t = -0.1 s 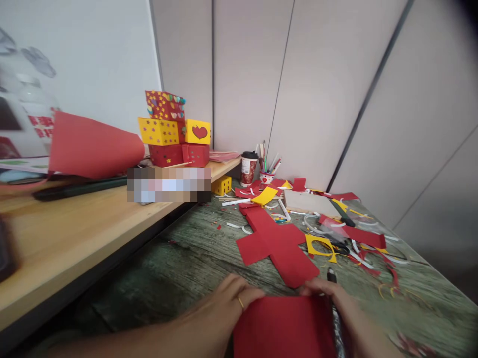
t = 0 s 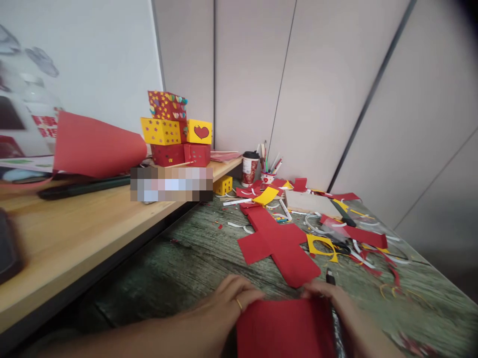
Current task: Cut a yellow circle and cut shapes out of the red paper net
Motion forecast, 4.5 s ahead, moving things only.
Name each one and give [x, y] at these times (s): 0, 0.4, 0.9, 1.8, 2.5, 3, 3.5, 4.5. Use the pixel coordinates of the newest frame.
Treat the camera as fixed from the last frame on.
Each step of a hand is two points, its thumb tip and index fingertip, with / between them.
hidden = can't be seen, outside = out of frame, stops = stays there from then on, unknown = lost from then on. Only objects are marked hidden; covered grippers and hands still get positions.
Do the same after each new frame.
red cross-shaped paper net: [276, 242] [276, 242] [279, 239] [239, 273] [247, 277] [256, 273] [259, 249] [259, 249]
folded red paper strip with drawn outlines: [285, 328] [327, 215] [303, 215] [305, 219] stops
dark patterned pen: [335, 318] [352, 230] [315, 215] [295, 250] [307, 232] [289, 237] [288, 235] [315, 241]
red paper circle: [295, 234] [295, 234] [295, 234] [295, 234] [295, 234] [295, 234] [282, 229] [299, 239]
left hand: outside/[274, 290] [262, 274]/[264, 242] [276, 268]/[268, 230] [213, 300]/[224, 253] [219, 315]/[230, 270] [232, 304]/[235, 252] [239, 344]/[251, 294] [281, 319]/[271, 295]
right hand: [326, 343]/[310, 286] [344, 229]/[349, 217] [314, 207]/[318, 201] [279, 238]/[276, 226] [294, 228]/[295, 222] [284, 227]/[281, 222] [283, 227]/[280, 221] [305, 228]/[307, 222]

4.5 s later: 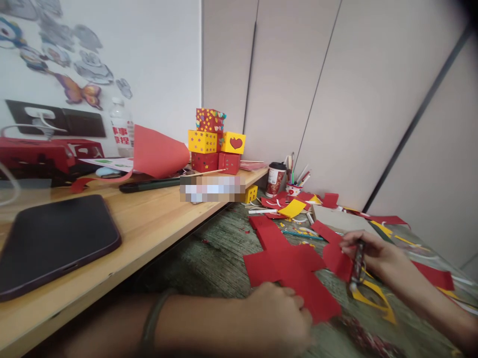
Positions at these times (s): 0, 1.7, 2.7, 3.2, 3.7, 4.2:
folded red paper strip with drawn outlines: [330, 236] [330, 236] [330, 236] [330, 236] [361, 235] [300, 224]
dark patterned pen: [357, 265] [400, 305] [351, 321] [365, 290] [352, 274] [352, 274]
yellow paper square with round hole: [372, 297] [372, 297] [360, 301] [348, 298] stops
red paper circle: [338, 260] [355, 267] [355, 267] [355, 267] hidden hidden
left hand: [320, 345]/[306, 316] [350, 319]/[341, 296] [352, 319]/[360, 320] [355, 273]/[353, 275] [365, 244]/[363, 216] [314, 201]/[313, 208]
right hand: [345, 249]/[347, 242] [411, 297]/[399, 290] [376, 269]/[363, 261] [377, 258]/[366, 247] [385, 241]/[375, 234] [370, 278]/[354, 263]

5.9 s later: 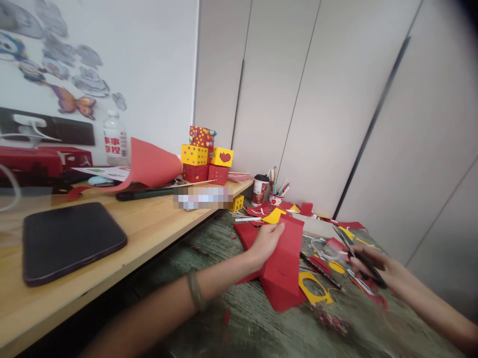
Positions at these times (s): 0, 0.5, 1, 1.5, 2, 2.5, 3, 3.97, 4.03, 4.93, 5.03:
folded red paper strip with drawn outlines: [285, 254] [309, 289] [312, 304] [311, 311] [314, 311] [315, 320] [318, 325] [313, 328] [312, 328] [302, 272] [299, 269]
black-handled scissors: [362, 261] [353, 308] [350, 314] [346, 321] [348, 321] [350, 322] [360, 326] [370, 326] [371, 326] [375, 320] [367, 323]
left hand: [287, 222]/[286, 237] [295, 244]/[300, 248] [302, 258]/[309, 265] [300, 258]/[307, 264] [301, 262]/[304, 267] [303, 267]/[306, 273] [309, 274]/[307, 286] [318, 278]/[312, 290] [318, 278]/[310, 291] [326, 283]/[335, 309] [357, 333]/[357, 341]
right hand: [347, 260]/[344, 256] [348, 303]/[338, 310] unknown

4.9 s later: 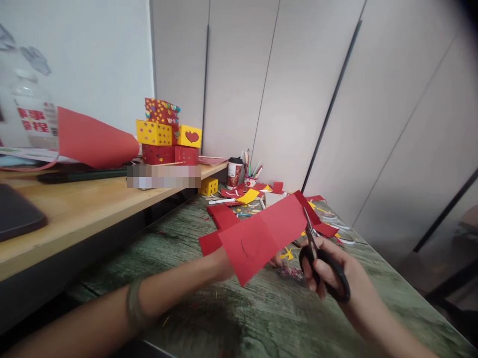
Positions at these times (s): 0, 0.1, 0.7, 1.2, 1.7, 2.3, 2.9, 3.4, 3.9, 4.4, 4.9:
folded red paper strip with drawn outlines: [265, 234] [262, 230] [253, 241] [254, 242] [254, 240] [256, 236] [255, 218] [261, 209] [265, 211] [273, 211] [283, 205]
black-handled scissors: [317, 255] [311, 259] [302, 265] [308, 265] [312, 264] [319, 264] [323, 265] [305, 263] [309, 266] [316, 272] [316, 264]
left hand: [282, 236]/[291, 257] [302, 267]/[304, 275] [282, 241]/[284, 261] [281, 242]/[284, 263] [283, 243]/[284, 263] [286, 246]/[281, 267] [276, 236]/[266, 252] [275, 234]/[269, 247] [283, 243]/[277, 265] [282, 249]/[270, 266] [279, 232]/[275, 246]
right hand: [310, 259]/[306, 255] [299, 263]/[302, 255] [288, 268]/[290, 262] [298, 267]/[299, 263] [306, 271]/[303, 266] [318, 276]/[312, 269] [312, 277]/[315, 270] [299, 262]/[301, 267] [306, 276]/[311, 270] [309, 286]/[324, 274] [304, 277]/[325, 270]

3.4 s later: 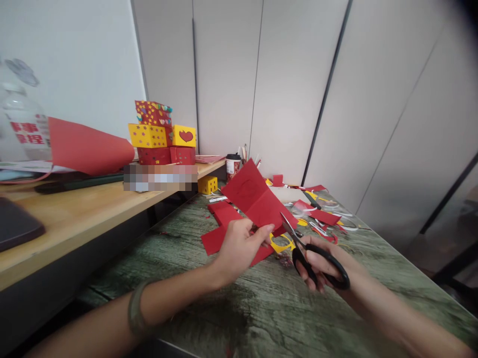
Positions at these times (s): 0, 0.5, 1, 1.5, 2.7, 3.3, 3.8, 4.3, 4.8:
folded red paper strip with drawn outlines: [258, 202] [262, 203] [270, 203] [280, 196] [294, 204] [302, 211] [298, 213] [290, 206] [285, 209]
black-handled scissors: [305, 252] [309, 254] [317, 259] [316, 252] [314, 261] [316, 264] [313, 263] [310, 262] [315, 266]
left hand: [274, 225]/[270, 239] [282, 234]/[277, 256] [281, 240]/[270, 257] [277, 223]/[274, 237] [277, 228]/[274, 241] [277, 231]/[271, 245] [278, 234]/[270, 248] [279, 233]/[274, 247] [276, 239]/[273, 246]
right hand: [299, 252]/[302, 256] [306, 264]/[312, 258] [309, 274]/[324, 261] [305, 266]/[326, 257] [319, 276]/[319, 265] [319, 283]/[332, 269] [312, 281]/[327, 272] [307, 275]/[326, 273] [321, 282]/[327, 281]

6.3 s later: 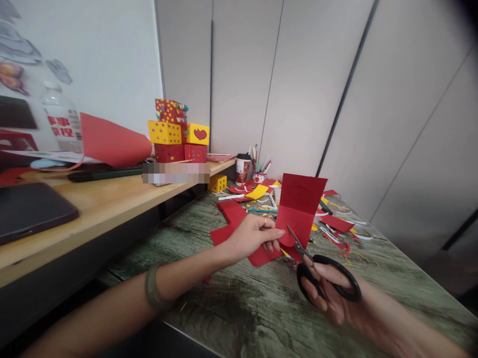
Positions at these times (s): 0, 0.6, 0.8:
black-handled scissors: [311, 265] [317, 257] [312, 256]
left hand: [287, 231]/[279, 244] [282, 223]/[276, 237] [282, 224]/[279, 238]
right hand: [312, 262]/[312, 278] [322, 258]/[321, 269] [318, 260]/[313, 267]

